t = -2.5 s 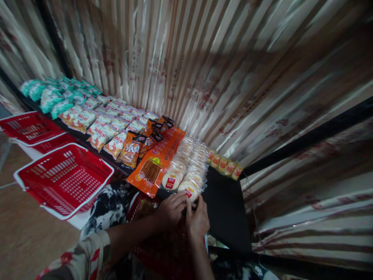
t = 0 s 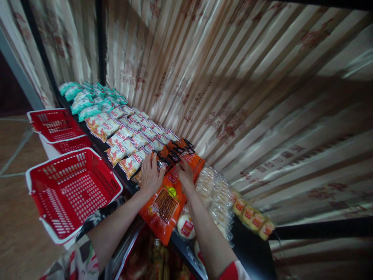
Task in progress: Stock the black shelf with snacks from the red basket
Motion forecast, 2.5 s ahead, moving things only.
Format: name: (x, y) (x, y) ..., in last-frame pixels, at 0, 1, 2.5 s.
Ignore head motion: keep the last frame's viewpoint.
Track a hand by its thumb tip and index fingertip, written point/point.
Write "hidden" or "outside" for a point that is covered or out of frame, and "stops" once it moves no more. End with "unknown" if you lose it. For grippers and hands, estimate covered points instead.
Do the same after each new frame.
right hand: (177, 165)/(180, 157) (173, 169)/(175, 159) (175, 174)/(176, 167)

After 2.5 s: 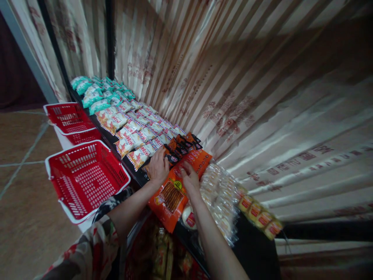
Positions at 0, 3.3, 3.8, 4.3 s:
round white rice cracker pack with red label: hidden (147, 252) (157, 254) (163, 263)
left hand: (165, 158)/(166, 149) (145, 256)/(147, 248) (152, 253)/(155, 248) (154, 266)/(157, 257)
right hand: (182, 168)/(183, 161) (151, 274)/(150, 265) (159, 270)/(160, 258) unknown

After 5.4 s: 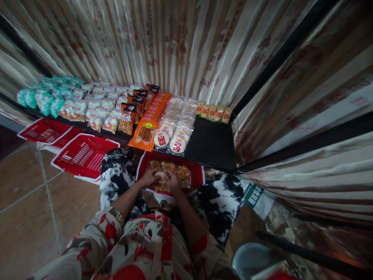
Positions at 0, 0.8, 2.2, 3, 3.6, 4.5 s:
round white rice cracker pack with red label: (161, 177) (160, 169) (160, 149) (162, 145) (165, 140) (162, 141)
left hand: (160, 178)/(162, 172) (159, 169)/(158, 167) (155, 152)/(154, 149) (160, 147)/(158, 142) (164, 143)/(160, 136) (160, 142)/(158, 137)
right hand: (165, 175)/(162, 173) (166, 174)/(165, 172) (170, 154)/(167, 144) (171, 153)/(169, 144) (173, 148)/(172, 141) (177, 146)/(174, 140)

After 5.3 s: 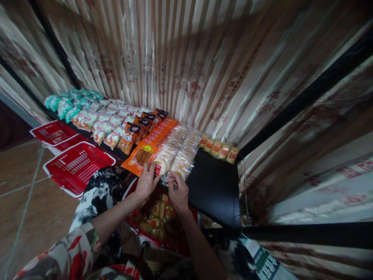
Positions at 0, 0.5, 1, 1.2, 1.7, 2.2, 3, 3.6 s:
right hand: (171, 180)/(168, 173) (181, 181)/(188, 172) (179, 178)/(192, 167) stops

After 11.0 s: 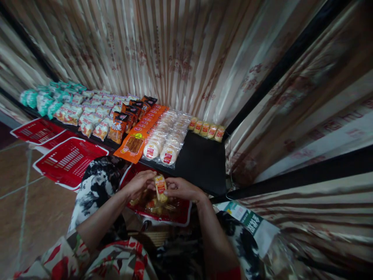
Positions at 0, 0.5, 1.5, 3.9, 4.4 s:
small yellow snack packet with red label: (161, 187) (182, 163) (194, 143) hidden hidden
left hand: (159, 173)/(158, 178) (177, 161)/(176, 162) (198, 154)/(199, 150) unknown
right hand: (164, 194)/(159, 189) (183, 166)/(180, 165) (194, 152)/(192, 147) unknown

